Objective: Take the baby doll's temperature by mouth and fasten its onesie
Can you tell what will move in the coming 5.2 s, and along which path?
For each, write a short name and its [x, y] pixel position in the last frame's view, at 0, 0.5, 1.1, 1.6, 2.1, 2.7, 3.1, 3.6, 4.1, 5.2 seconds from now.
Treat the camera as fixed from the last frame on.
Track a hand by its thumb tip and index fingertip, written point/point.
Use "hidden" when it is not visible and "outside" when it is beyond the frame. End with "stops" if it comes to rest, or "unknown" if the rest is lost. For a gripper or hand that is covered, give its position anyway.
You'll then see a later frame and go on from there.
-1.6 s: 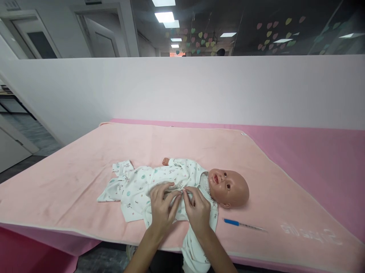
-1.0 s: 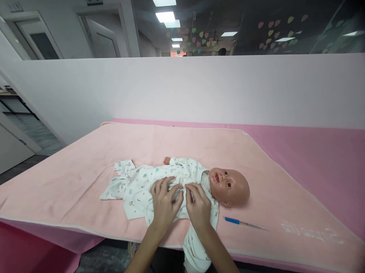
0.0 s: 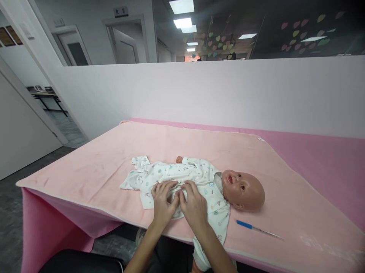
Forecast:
thermometer with blue cap: [258, 229] [258, 229] [258, 229] [258, 229] [258, 229] [258, 229] [258, 229] [258, 229] [258, 229] [243, 219]
white patterned onesie: [181, 181] [179, 183] [179, 186] [179, 189] [178, 187] [177, 185] [177, 181] [178, 179] [178, 182] [177, 185]
left hand: [177, 193]/[179, 185] [179, 193]/[182, 188] [178, 195]/[182, 190] [178, 195]/[182, 190] [176, 194]/[181, 191] [177, 194]/[179, 193] [176, 191]/[174, 194] [176, 192]/[176, 190] [178, 196]/[177, 193] [166, 190]/[167, 189]
right hand: [184, 191]/[181, 188] [184, 190]/[183, 190] [185, 191]/[184, 190] [184, 190]/[184, 189] [184, 190]/[183, 189] [183, 191]/[181, 190] [183, 191]/[180, 192] [192, 195]/[185, 191] [267, 241]/[268, 230] [249, 198]/[249, 218]

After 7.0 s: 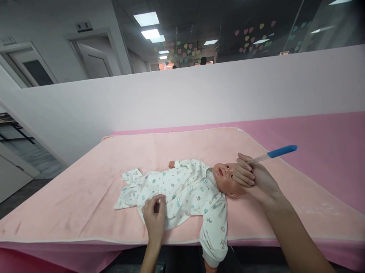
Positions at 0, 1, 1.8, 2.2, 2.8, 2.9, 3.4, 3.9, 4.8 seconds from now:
thermometer with blue cap: [267, 155] [221, 171] [223, 171] [224, 172] [280, 150] [270, 152] [223, 176] [266, 150] [261, 143]
right hand: [237, 155]/[250, 172] [237, 150]/[250, 166] [238, 147]/[253, 166] [231, 150]/[245, 167] [236, 151]/[253, 166] [234, 152]/[249, 169] [233, 150]/[246, 170] [230, 154]/[246, 167] [234, 151]/[252, 165]

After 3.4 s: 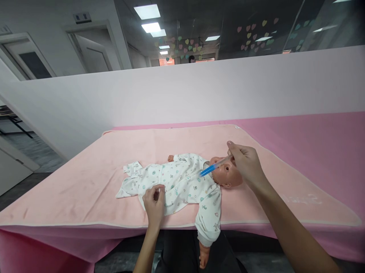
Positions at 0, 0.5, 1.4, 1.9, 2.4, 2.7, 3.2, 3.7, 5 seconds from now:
thermometer with blue cap: [217, 165] [256, 141] [250, 135] [222, 153] [270, 139] [225, 165] [212, 166] [260, 152] [209, 150]
right hand: [227, 142]/[238, 159] [225, 146]/[239, 157] [229, 143]/[244, 156] [233, 142]/[240, 159] [234, 142]/[246, 159] [233, 142]/[244, 159] [232, 145]/[239, 165] [227, 147]/[243, 160] [220, 137]/[227, 151]

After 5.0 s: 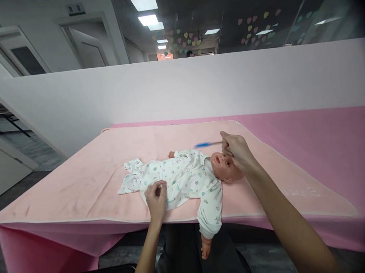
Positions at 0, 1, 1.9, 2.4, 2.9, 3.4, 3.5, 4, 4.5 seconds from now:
thermometer with blue cap: [210, 144] [218, 138] [211, 160] [214, 152] [243, 195] [235, 191] stops
left hand: [164, 184]/[165, 184] [163, 186]/[165, 184] [164, 184]/[164, 183] [164, 183]/[163, 183] [196, 170]/[197, 164] [202, 171]/[205, 168] [202, 171]/[205, 169] [198, 171]/[200, 171] [199, 173]/[200, 174]
right hand: [221, 131]/[228, 145] [223, 136]/[232, 148] [226, 146]/[234, 162] [232, 131]/[240, 148] [257, 177]/[262, 192] [247, 178]/[244, 180] [235, 177]/[232, 177] [204, 171]/[197, 167] [204, 172]/[200, 170]

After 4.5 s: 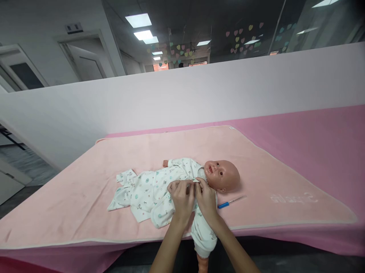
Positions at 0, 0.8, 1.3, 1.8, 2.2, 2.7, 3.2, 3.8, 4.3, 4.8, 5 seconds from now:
left hand: [192, 184]/[194, 186] [179, 190]/[181, 184] [179, 192]/[182, 189] [176, 191]/[179, 191] [178, 191]/[181, 191] [178, 193]/[178, 188] [169, 200]/[173, 192] [170, 200]/[172, 194] [167, 199]/[169, 197] [169, 176]/[173, 175] [189, 175]/[191, 178]
right hand: [198, 182]/[194, 181] [183, 188]/[178, 182] [185, 189]/[182, 188] [182, 192]/[179, 187] [184, 189]/[181, 189] [183, 190]/[181, 187] [186, 189]/[186, 191] [185, 190]/[184, 189] [185, 190]/[184, 190] [224, 200]/[222, 194] [245, 202]/[242, 194]

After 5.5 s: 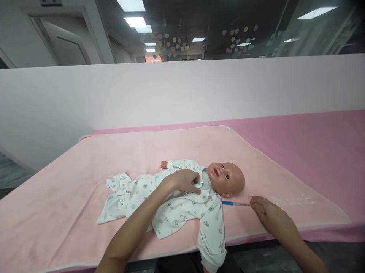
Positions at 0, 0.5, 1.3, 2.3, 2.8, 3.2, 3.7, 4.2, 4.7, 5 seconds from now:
thermometer with blue cap: [238, 204] [218, 168] [196, 158] hidden hidden hidden hidden hidden hidden hidden
white patterned onesie: [168, 200] [169, 195] [170, 193] [170, 193] [170, 193] [170, 193] [170, 193] [170, 193] [170, 193] [165, 190]
left hand: [200, 193]/[194, 185] [180, 154]/[182, 155] [191, 158]/[190, 155] [187, 158]/[185, 153] [189, 165]/[182, 170] [192, 168]/[184, 171] [191, 166]/[183, 170] [190, 165]/[183, 170] [212, 204]/[207, 186] [196, 178]/[206, 179]
right hand: [255, 205]/[251, 204] [236, 173]/[234, 173] [195, 160]/[191, 162] [235, 154]/[230, 153] [228, 158]/[220, 163] [233, 157]/[227, 159] [235, 161]/[225, 161] [233, 160]/[225, 159] [232, 160]/[224, 161] [244, 160]/[240, 159]

